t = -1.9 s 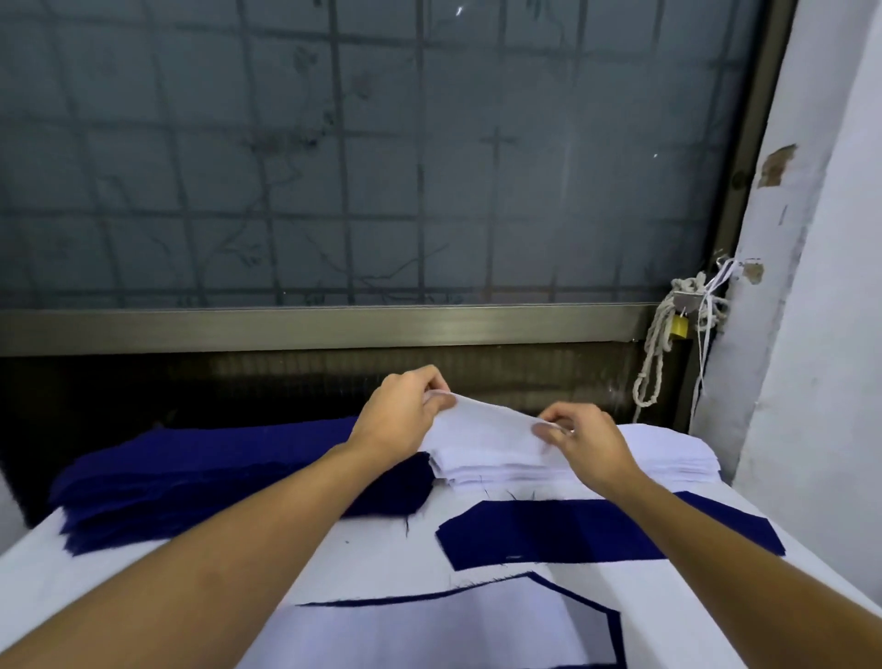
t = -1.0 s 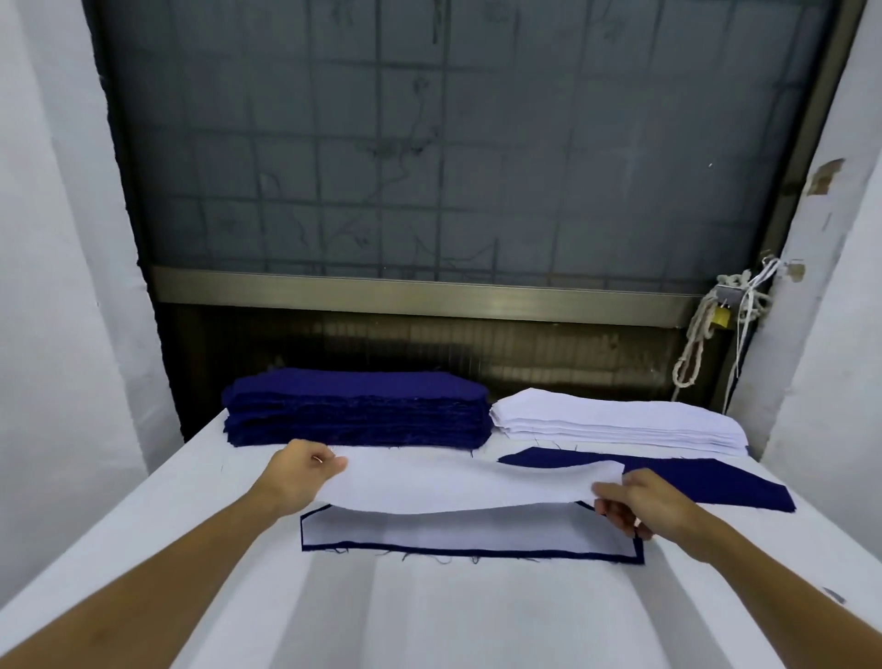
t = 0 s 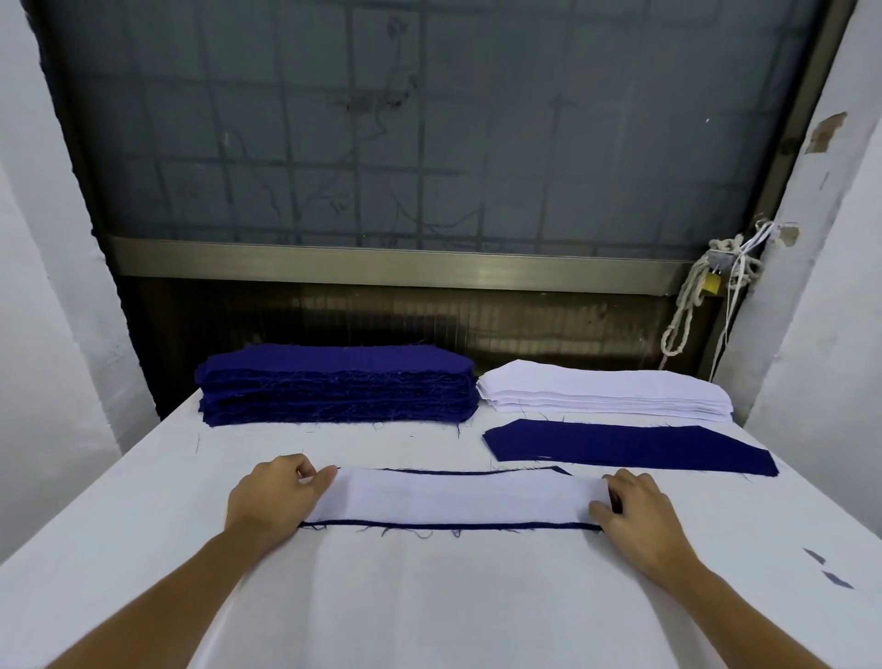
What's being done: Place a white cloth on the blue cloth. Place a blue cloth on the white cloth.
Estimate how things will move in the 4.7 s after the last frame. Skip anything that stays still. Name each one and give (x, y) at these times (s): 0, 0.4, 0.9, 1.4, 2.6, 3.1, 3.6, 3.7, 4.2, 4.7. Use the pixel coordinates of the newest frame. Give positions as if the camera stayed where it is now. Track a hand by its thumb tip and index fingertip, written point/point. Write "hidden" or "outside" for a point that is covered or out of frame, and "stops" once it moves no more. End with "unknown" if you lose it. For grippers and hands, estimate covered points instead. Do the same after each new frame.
blue cloth piece: (339, 359) (339, 359) (339, 359) (339, 359) (347, 357) (344, 351) (336, 335) (335, 334) (386, 338) (449, 458)
left hand: (324, 465)/(307, 490) (315, 476)/(305, 483) (296, 485)/(301, 479) (296, 466)/(300, 463) (255, 350)/(245, 349) (241, 328)/(242, 331) (235, 316)/(232, 314) (234, 310)/(230, 309) (271, 311)/(272, 316) (326, 426)/(293, 449)
right hand: (596, 503)/(620, 520) (601, 502)/(619, 516) (604, 510)/(599, 512) (603, 498)/(597, 499) (434, 349)/(440, 347) (447, 338)/(447, 338) (451, 333)/(448, 329) (456, 331)/(452, 324) (519, 331)/(516, 340) (572, 446)/(583, 463)

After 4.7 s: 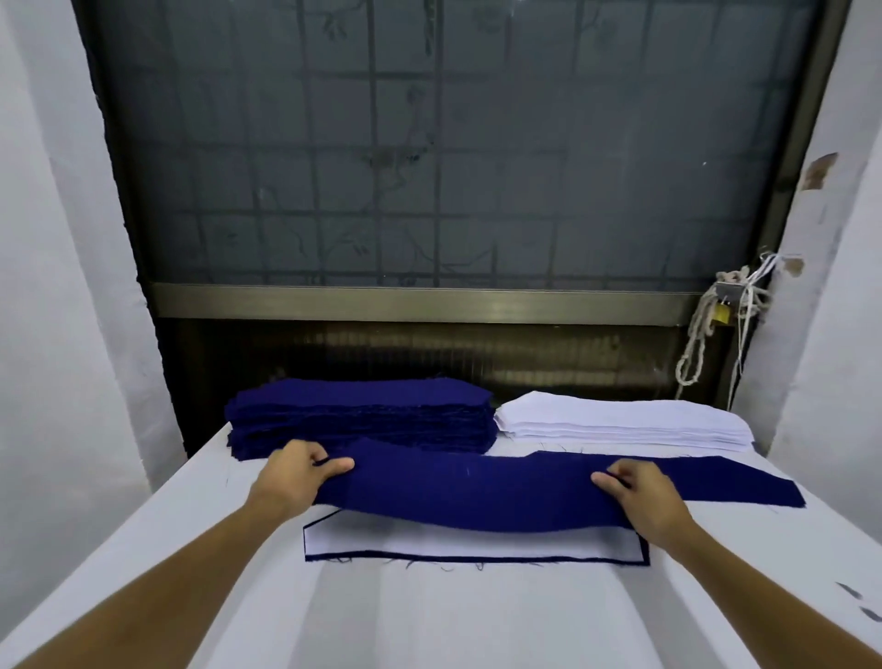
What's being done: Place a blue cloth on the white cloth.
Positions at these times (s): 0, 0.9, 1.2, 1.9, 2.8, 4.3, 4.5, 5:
blue cloth piece: (471, 490) (467, 532) (469, 533) (481, 530) (621, 475) (609, 493) (625, 491) (628, 482)
left hand: (351, 459)/(320, 482) (338, 501)/(327, 519) (334, 508)/(330, 507) (362, 513)/(336, 535) (519, 422)/(513, 430) (521, 456)/(516, 460) (525, 455)/(521, 449) (427, 361)/(426, 363)
right hand: (592, 477)/(604, 494) (594, 513)/(601, 513) (602, 507)/(608, 508) (621, 512)/(616, 508) (766, 458)/(765, 452) (739, 468)/(730, 472) (713, 462)/(705, 463) (522, 388)/(519, 391)

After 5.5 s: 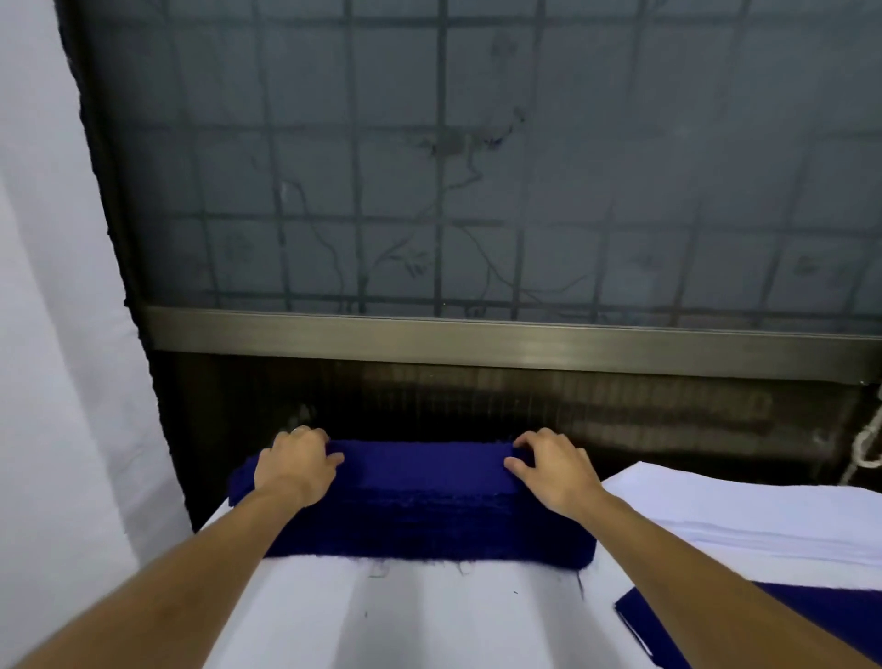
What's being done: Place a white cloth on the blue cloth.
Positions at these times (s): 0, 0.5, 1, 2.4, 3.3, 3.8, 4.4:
blue cloth piece: (420, 466) (418, 467) (416, 466) (390, 456) (513, 590) outside outside
left hand: (338, 453)/(330, 441) (337, 451)/(332, 453) (338, 441)/(340, 426) (325, 399)/(325, 395) (377, 521)/(367, 542) outside outside
right hand: (508, 453)/(513, 438) (501, 444)/(501, 437) (500, 437)/(497, 430) (419, 429)/(412, 425) (713, 587)/(745, 635) outside outside

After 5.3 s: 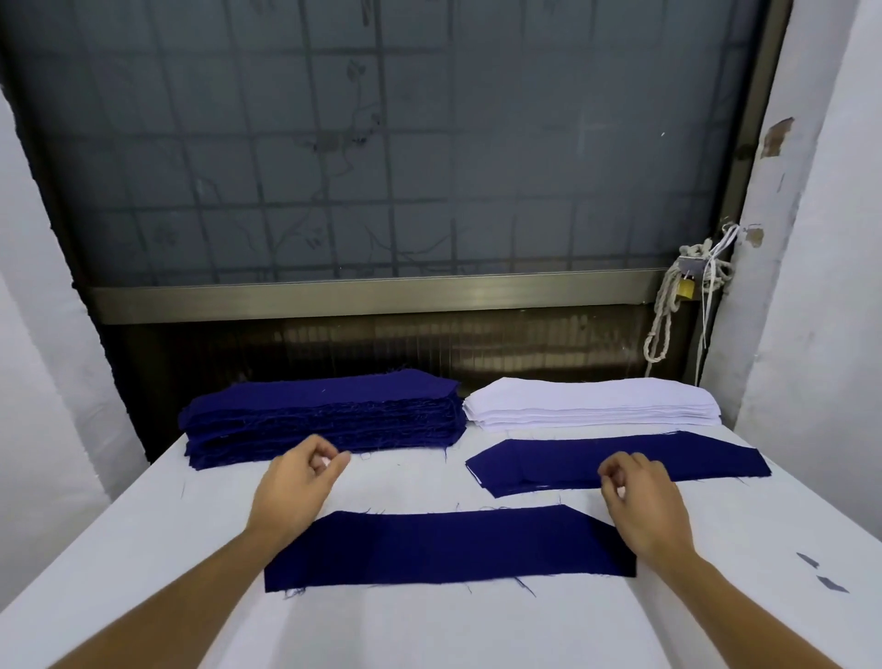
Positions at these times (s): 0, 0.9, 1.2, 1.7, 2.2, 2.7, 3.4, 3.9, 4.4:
white cloth piece: (593, 396) (564, 408) (562, 408) (563, 406) (618, 398) (551, 370) (473, 431) (454, 519) (453, 537)
left hand: (346, 453)/(335, 466) (508, 388)/(494, 387) (512, 383)/(498, 384) (509, 368)/(500, 375) (528, 369)/(524, 369) (490, 329)/(488, 336) (349, 400)/(346, 403) (330, 498)/(312, 506) (326, 510)/(299, 539)
right hand: (606, 477)/(602, 475) (565, 390)/(567, 387) (565, 392)/(567, 387) (567, 395)/(567, 388) (550, 384)/(552, 358) (560, 364)/(569, 381) (550, 448)/(561, 456) (565, 500)/(561, 488) (586, 509)/(580, 497)

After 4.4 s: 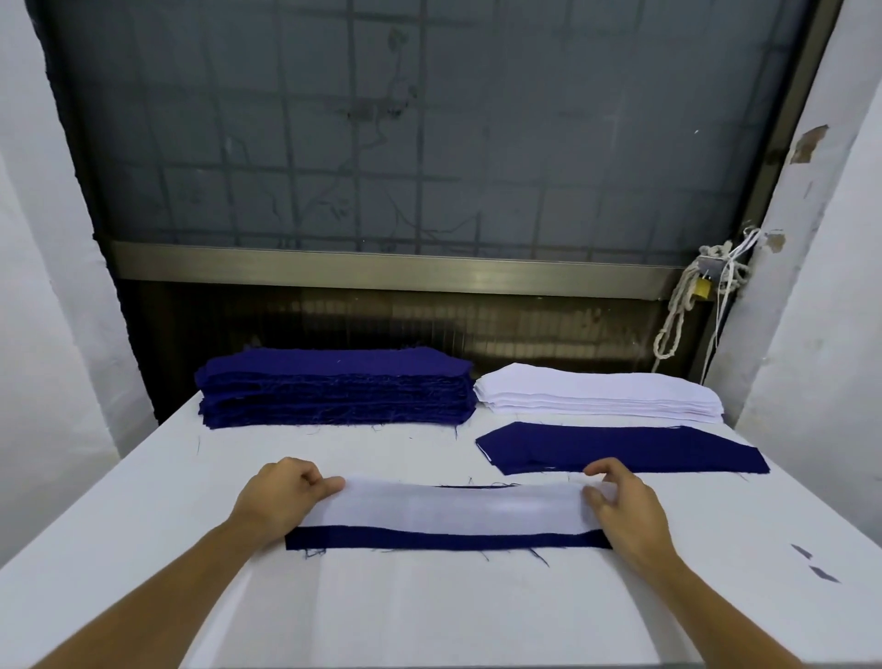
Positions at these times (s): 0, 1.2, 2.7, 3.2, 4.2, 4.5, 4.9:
white cloth piece: (459, 510) (547, 512) (547, 512) (547, 512) (547, 512) (547, 512) hidden
white cloth piece: (599, 386) (599, 386) (566, 379) (553, 357) (457, 437) (456, 492) (456, 515)
left hand: (342, 474)/(315, 500) (420, 417)/(404, 412) (516, 354)/(511, 366) (528, 320)/(521, 331) (326, 399)/(302, 426) (328, 461)/(301, 487) (324, 480)/(310, 505)
right hand: (594, 491)/(589, 479) (599, 442)/(591, 447) (569, 382)/(571, 369) (555, 348)/(556, 359) (562, 441)/(607, 458) (577, 485)/(591, 509) (597, 507)/(586, 506)

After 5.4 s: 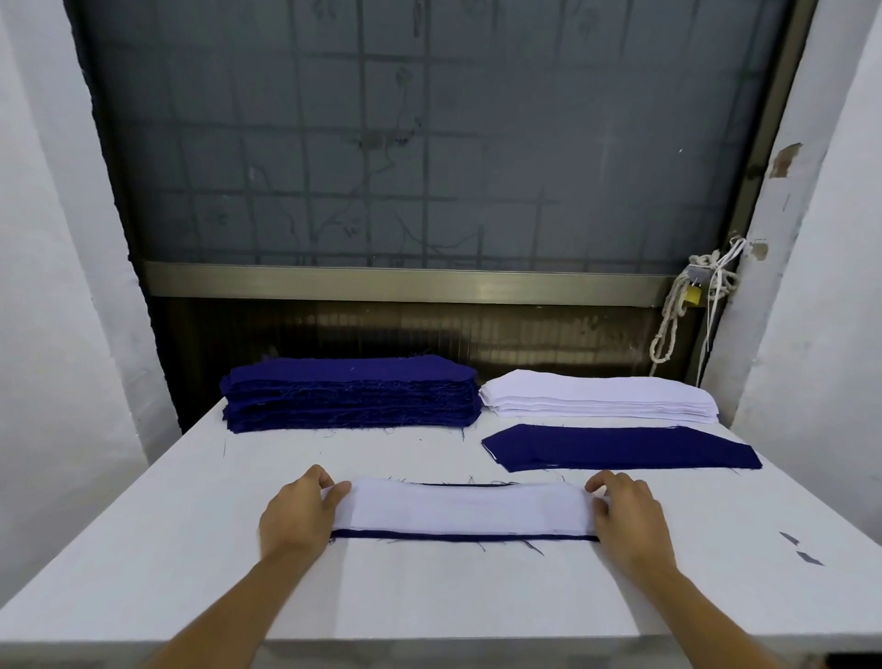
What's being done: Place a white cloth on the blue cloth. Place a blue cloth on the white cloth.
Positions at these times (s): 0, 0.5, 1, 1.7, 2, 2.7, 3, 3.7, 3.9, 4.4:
blue cloth piece: (351, 370) (351, 370) (351, 370) (351, 370) (359, 369) (352, 369) (331, 366) (341, 333) (348, 324) (388, 339)
left hand: (339, 475)/(325, 496) (339, 479)/(324, 496) (326, 483)/(323, 489) (303, 355)/(301, 356) (284, 362)/(276, 368) (290, 355)/(289, 346) (304, 337)/(309, 337) (294, 281)/(288, 289) (288, 269)/(283, 280) (276, 268)/(275, 280)
right hand: (608, 497)/(592, 488) (605, 503)/(591, 500) (599, 503)/(581, 502) (474, 374)/(469, 374) (429, 361)/(434, 355) (411, 356)/(410, 337) (326, 347)/(321, 329) (381, 333)/(385, 332) (419, 339)/(421, 337) (514, 368)/(516, 373)

